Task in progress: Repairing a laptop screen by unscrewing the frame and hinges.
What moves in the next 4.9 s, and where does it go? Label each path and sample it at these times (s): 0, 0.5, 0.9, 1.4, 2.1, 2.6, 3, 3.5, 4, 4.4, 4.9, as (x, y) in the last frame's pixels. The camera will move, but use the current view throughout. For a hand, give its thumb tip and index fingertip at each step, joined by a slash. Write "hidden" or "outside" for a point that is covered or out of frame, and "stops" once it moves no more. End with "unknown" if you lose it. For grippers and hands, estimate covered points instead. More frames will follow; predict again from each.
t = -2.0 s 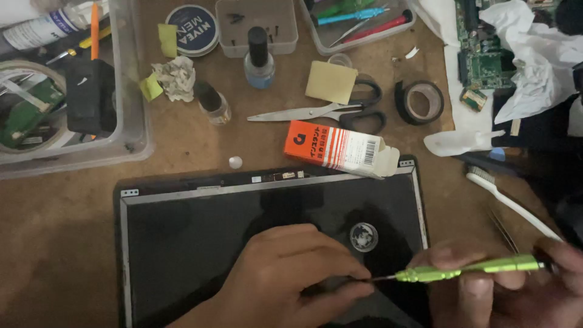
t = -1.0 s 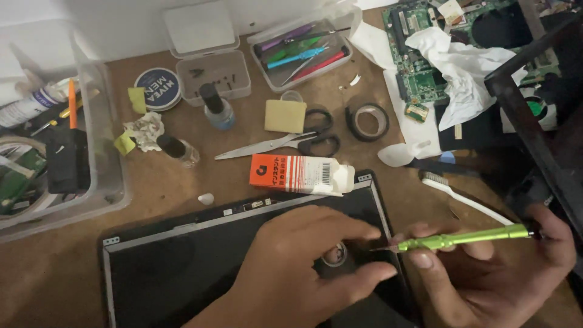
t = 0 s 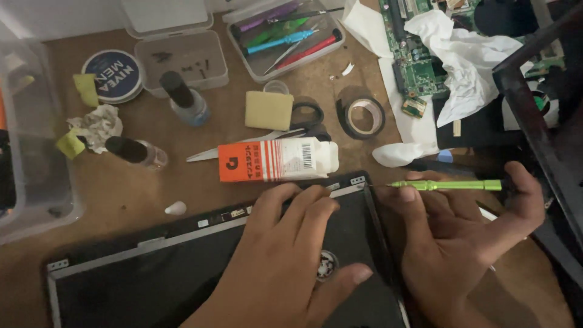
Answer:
green precision screwdriver: (448, 185) (439, 180) (431, 175) (432, 182) (412, 182) (406, 185) (401, 186) (388, 195) (395, 194) stops
laptop screen panel: (223, 287) (223, 284) (223, 284) (217, 272) (217, 280) stops
left hand: (365, 275)/(326, 203) (353, 270)/(330, 205) (350, 269)/(327, 202) (346, 267)/(323, 213) (346, 262)/(319, 211) (345, 270)/(320, 205) (344, 280)/(320, 211) (342, 290)/(315, 215) (342, 286)/(314, 219) (343, 285)/(318, 212) (342, 282)/(316, 218)
right hand: (411, 189)/(503, 162) (404, 184)/(487, 155) (397, 181)/(479, 159) (395, 181)/(484, 157) (385, 186)/(451, 154) (378, 187)/(441, 163) (378, 200)/(437, 172) (370, 209)/(420, 173) (375, 203)/(444, 175) (369, 204)/(438, 172) (385, 214)/(399, 183)

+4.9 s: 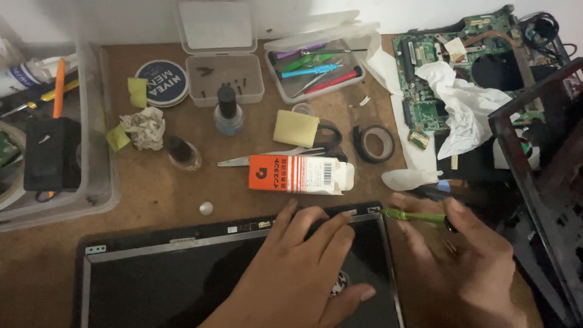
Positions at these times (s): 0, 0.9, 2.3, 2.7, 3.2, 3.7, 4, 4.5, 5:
green precision screwdriver: (417, 217) (421, 223) hidden (506, 266) (470, 263) (476, 258) (484, 252) (571, 286) (504, 295)
left hand: (371, 293)/(345, 233) (377, 291)/(351, 229) (379, 279)/(350, 225) (347, 238)/(358, 212) (354, 239)/(358, 222) (366, 241)/(358, 223) (360, 243)/(361, 225) outside/(229, 301) outside
right hand: (407, 235)/(424, 208) (398, 228)/(437, 193) unknown

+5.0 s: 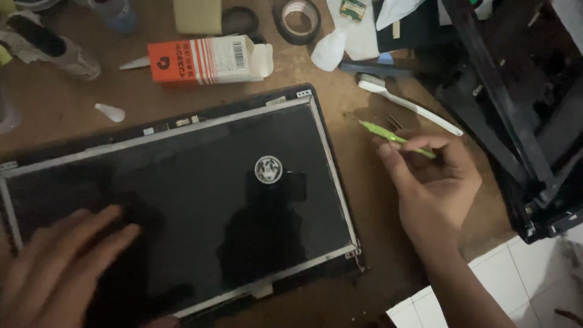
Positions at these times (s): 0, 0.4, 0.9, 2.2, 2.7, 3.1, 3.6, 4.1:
green precision screwdriver: (398, 139) (364, 137) (368, 147) stops
left hand: (166, 312)/(127, 234) outside/(186, 268) outside/(185, 269) (313, 300)/(315, 282) (315, 298)/(317, 285) (315, 296)/(315, 284) (305, 294)/(307, 268) (298, 286)/(299, 262)
right hand: (389, 147)/(410, 143) (368, 146)/(378, 141) (348, 283)/(336, 247) (360, 283)/(356, 263) (359, 282)/(356, 263) (357, 278)/(355, 263) (357, 273)/(353, 261) (357, 272)/(354, 260)

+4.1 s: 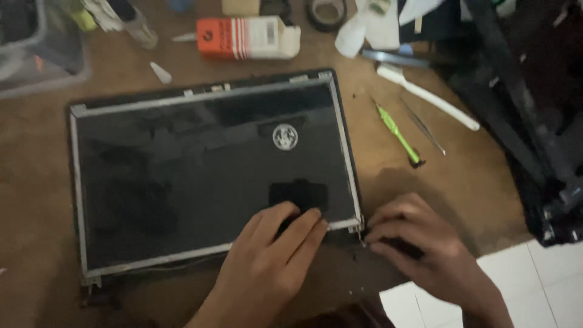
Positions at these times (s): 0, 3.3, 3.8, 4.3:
green precision screwdriver: (398, 135) (395, 111) (385, 108) (382, 128)
right hand: (375, 251)/(373, 238) (392, 119)/(397, 103) (378, 119)/(381, 101) (382, 134)/(381, 108)

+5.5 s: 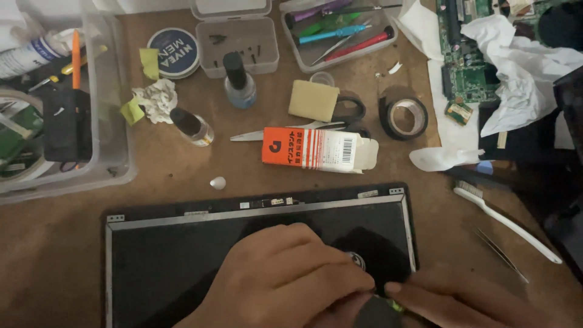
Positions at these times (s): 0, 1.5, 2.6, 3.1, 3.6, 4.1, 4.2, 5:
green precision screwdriver: (397, 307) (397, 291) (482, 207) (486, 208) (486, 204) (485, 197) (482, 199) (470, 198)
orange and white glue box: (318, 149) (318, 149) (333, 142) (337, 143) (327, 143) (318, 144) stops
left hand: (369, 295)/(362, 280) (362, 286)/(361, 270) (419, 212)/(422, 194) (419, 204)/(421, 191) (425, 201)/(428, 191) (419, 201)/(429, 192) (418, 202)/(426, 195) (416, 199)/(417, 190)
right hand: (414, 327)/(397, 292) (414, 311)/(396, 275) (459, 225)/(504, 188) (466, 228)/(528, 191) (466, 214)/(507, 181) (466, 218)/(521, 172) (465, 217)/(520, 172) (456, 214)/(513, 174)

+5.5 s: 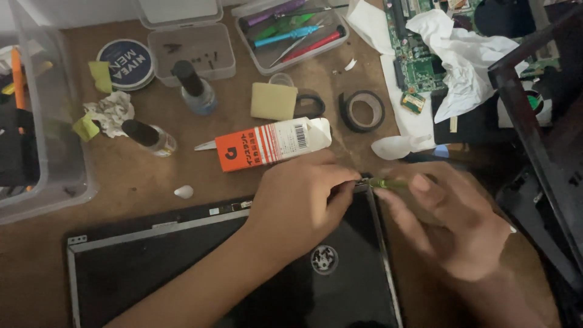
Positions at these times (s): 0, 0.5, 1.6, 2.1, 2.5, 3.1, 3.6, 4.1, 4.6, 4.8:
green precision screwdriver: (392, 184) (386, 181) (390, 191) (390, 182) (398, 191) (393, 191) (392, 189) (392, 187) (472, 204) (517, 224)
left hand: (351, 188)/(355, 179) (348, 187)/(350, 177) (343, 187)/(345, 181) (339, 185)/(341, 182) (341, 188)/(343, 184) (342, 190)/(342, 187) (344, 190)/(345, 187) (341, 189)/(342, 185) (348, 194)/(349, 186) (346, 224)/(337, 210)
right hand: (383, 196)/(411, 158) (373, 196)/(395, 162) (372, 198)/(405, 173) (374, 194)/(421, 157) (377, 195)/(434, 168) (375, 193)/(417, 170) (376, 198)/(414, 160) (377, 200)/(416, 161) (421, 205)/(489, 192) (463, 233)/outside

